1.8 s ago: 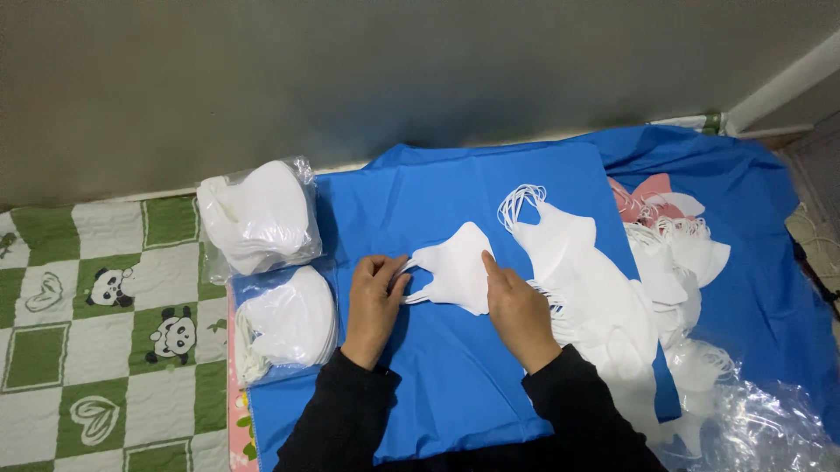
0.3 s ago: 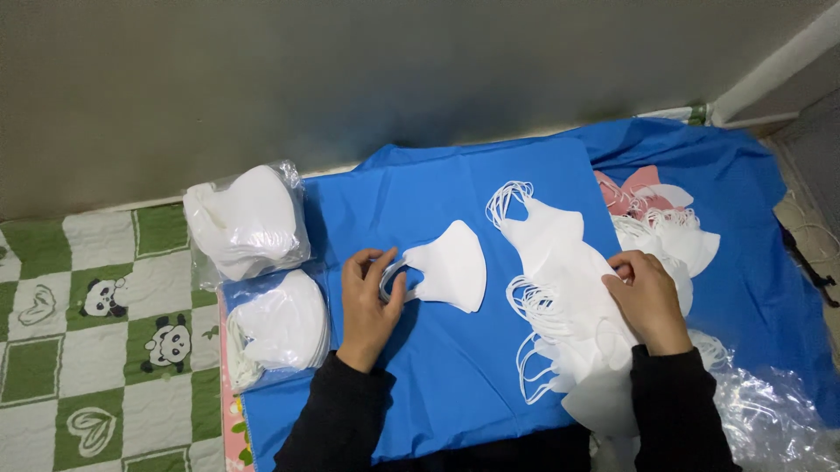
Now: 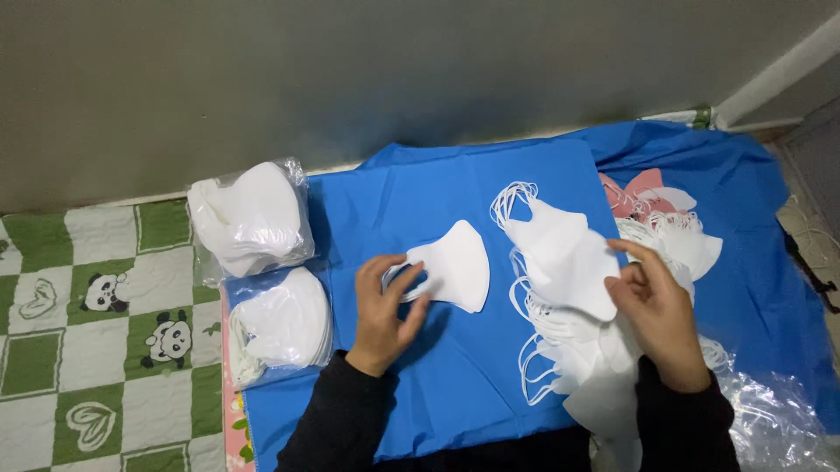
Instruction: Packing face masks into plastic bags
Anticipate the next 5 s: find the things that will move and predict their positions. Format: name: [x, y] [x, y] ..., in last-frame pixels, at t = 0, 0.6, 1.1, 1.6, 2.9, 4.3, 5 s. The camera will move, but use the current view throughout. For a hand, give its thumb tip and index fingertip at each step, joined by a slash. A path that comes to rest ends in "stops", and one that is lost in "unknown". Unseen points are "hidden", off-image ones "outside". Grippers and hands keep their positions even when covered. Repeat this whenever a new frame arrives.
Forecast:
white face mask: [575, 273] [477, 303] [458, 274] [452, 269] stops
white face mask: [547, 227] [547, 227] [547, 227] [547, 227] [552, 234] [551, 229] [509, 277]
left hand: [431, 298]/[423, 265] [450, 317]/[453, 315] [397, 279]/[394, 260] [396, 277]/[399, 259] [403, 277]/[396, 256] [406, 277]/[398, 256] [402, 317]/[396, 238]
right hand: [607, 289]/[607, 251] [519, 310]/[512, 284] [498, 275]/[497, 251] [487, 273]/[475, 249] [562, 270]/[557, 250] [555, 265]/[555, 257] [560, 277]/[548, 267]

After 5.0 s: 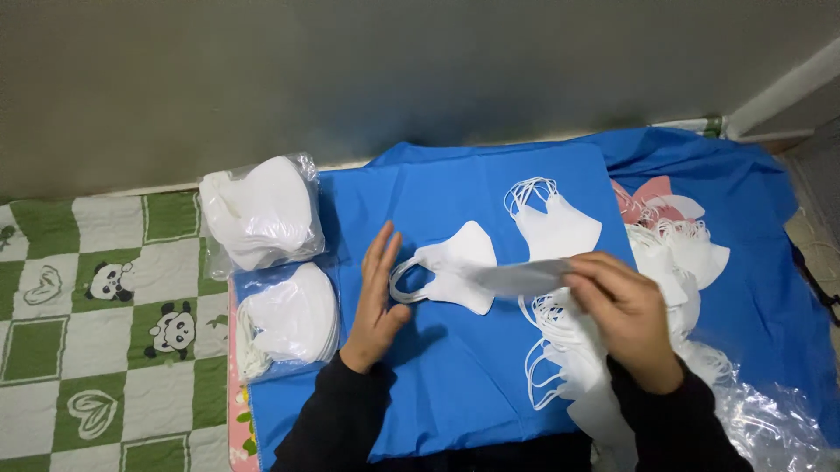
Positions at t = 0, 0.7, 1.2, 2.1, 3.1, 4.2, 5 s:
white face mask: [518, 277] [465, 270] stops
white face mask: [559, 231] [559, 231] [559, 231] [558, 236] [602, 189] [590, 192] [590, 192]
left hand: [410, 314]/[404, 235] [405, 274]/[408, 257] [403, 273]/[408, 259] [413, 272]/[404, 249] stops
right hand: [569, 278]/[557, 268] [496, 258]/[486, 234] [499, 262]/[475, 246] [562, 277]/[556, 252] [633, 198]/[631, 197] [554, 267]/[544, 245] [579, 258]/[564, 244]

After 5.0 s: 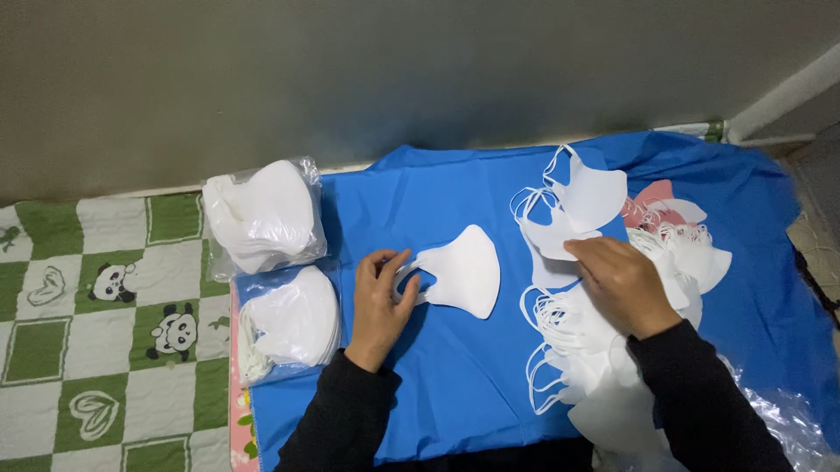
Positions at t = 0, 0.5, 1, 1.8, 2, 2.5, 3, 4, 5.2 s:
white face mask: [558, 239] [543, 304] [476, 272] [463, 265] stops
white face mask: [556, 266] [556, 266] [556, 266] [556, 266] [556, 266] [556, 241] [536, 238] [596, 195] [593, 189]
left hand: [415, 275]/[410, 252] [443, 357]/[435, 253] [409, 278]/[407, 256] [399, 275]/[405, 257] [398, 274]/[404, 259] [410, 275]/[398, 251] [407, 275]/[397, 252] [405, 275]/[397, 252] [410, 280]/[397, 255]
right hand: [580, 258]/[565, 244] [580, 309]/[565, 283] [509, 265]/[511, 231] [488, 261]/[479, 240] [487, 262]/[477, 243] [557, 288]/[557, 253] [543, 278]/[530, 253] [620, 207]/[626, 199] [611, 289]/[629, 240]

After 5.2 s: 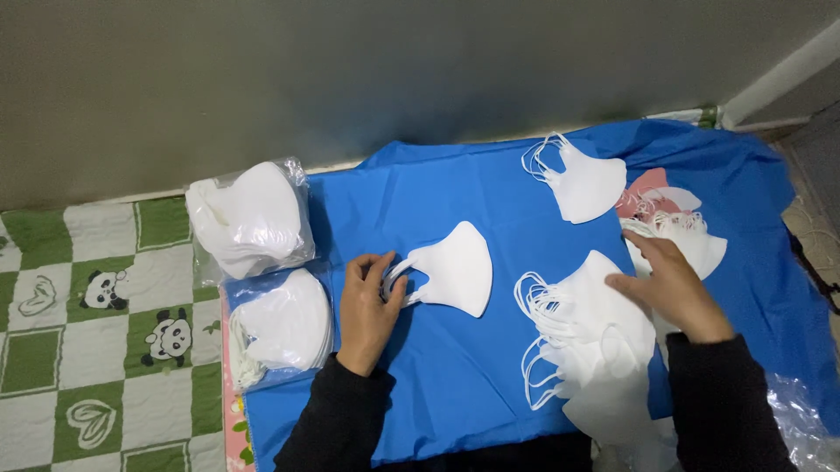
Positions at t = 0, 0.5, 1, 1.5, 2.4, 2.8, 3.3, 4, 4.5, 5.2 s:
white face mask: [589, 287] [589, 287] [587, 282] [589, 259] [492, 310] [478, 285] [458, 276] [451, 271] stops
left hand: [405, 281]/[392, 256] [405, 281]/[391, 256] [406, 281]/[392, 256] [406, 282]/[391, 255] [453, 324]/[454, 317] [415, 287]/[414, 274] [402, 280]/[407, 268] [394, 278]/[400, 262] [408, 281]/[391, 254] [405, 280]/[389, 256]
right hand: [608, 283]/[626, 233] [611, 301]/[627, 254] [610, 293]/[615, 263] [612, 259]/[624, 246] [529, 313]/[527, 284] [514, 285]/[510, 258] [503, 268]/[488, 239] [493, 268]/[475, 245] [604, 342]/[625, 287] [611, 410]/[651, 368]

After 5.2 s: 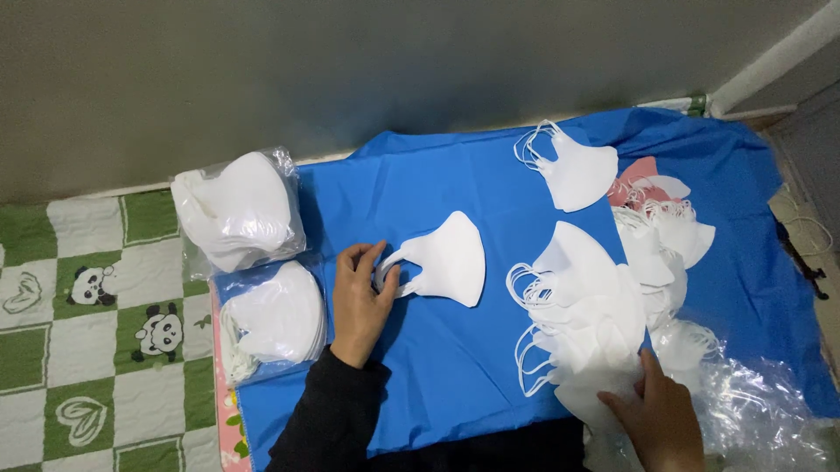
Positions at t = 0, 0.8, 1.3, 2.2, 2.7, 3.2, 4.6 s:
white face mask: [597, 393] [488, 343] [449, 299] [447, 261] stops
white face mask: [576, 257] [576, 257] [576, 257] [576, 257] [576, 257] [576, 257] [487, 301]
left hand: [399, 271]/[382, 247] [451, 349]/[453, 267] [431, 297]/[421, 287] [391, 265]/[389, 252] [393, 270]/[394, 254] [397, 266]/[387, 246] [439, 333]/[446, 286]
right hand: [603, 398]/[642, 357] [510, 334]/[483, 266] [478, 306]/[481, 257] [475, 261]/[485, 227] [479, 260]/[475, 238] [584, 266]/[619, 235] [532, 305]/[524, 292]

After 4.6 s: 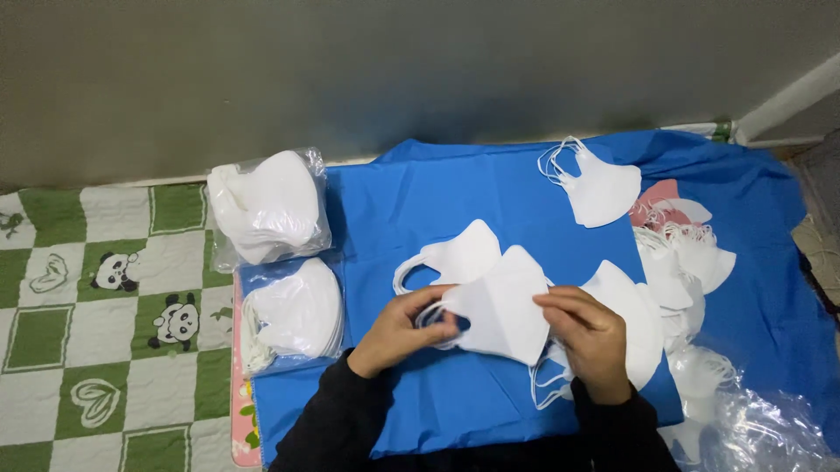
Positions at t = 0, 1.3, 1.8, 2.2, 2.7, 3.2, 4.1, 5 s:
white face mask: [503, 307] [462, 267] [466, 264] [466, 264] [466, 264] [466, 264] hidden hidden
white face mask: [617, 295] [617, 295] [617, 295] [604, 296] [596, 291] [519, 354] [470, 263] [466, 266]
left hand: [453, 335]/[461, 290] [406, 275]/[412, 253] [417, 274]/[403, 246] [416, 274]/[404, 248] [420, 276]/[410, 246] [414, 310]/[417, 254] [403, 264]/[406, 249] [406, 274]/[410, 253]
right hand: [547, 314]/[539, 300] [496, 273]/[484, 250] [625, 319]/[655, 287] [618, 319]/[639, 282] [627, 292]/[619, 279] [551, 348]/[536, 349] [502, 262]/[495, 239] [509, 267]/[499, 250]

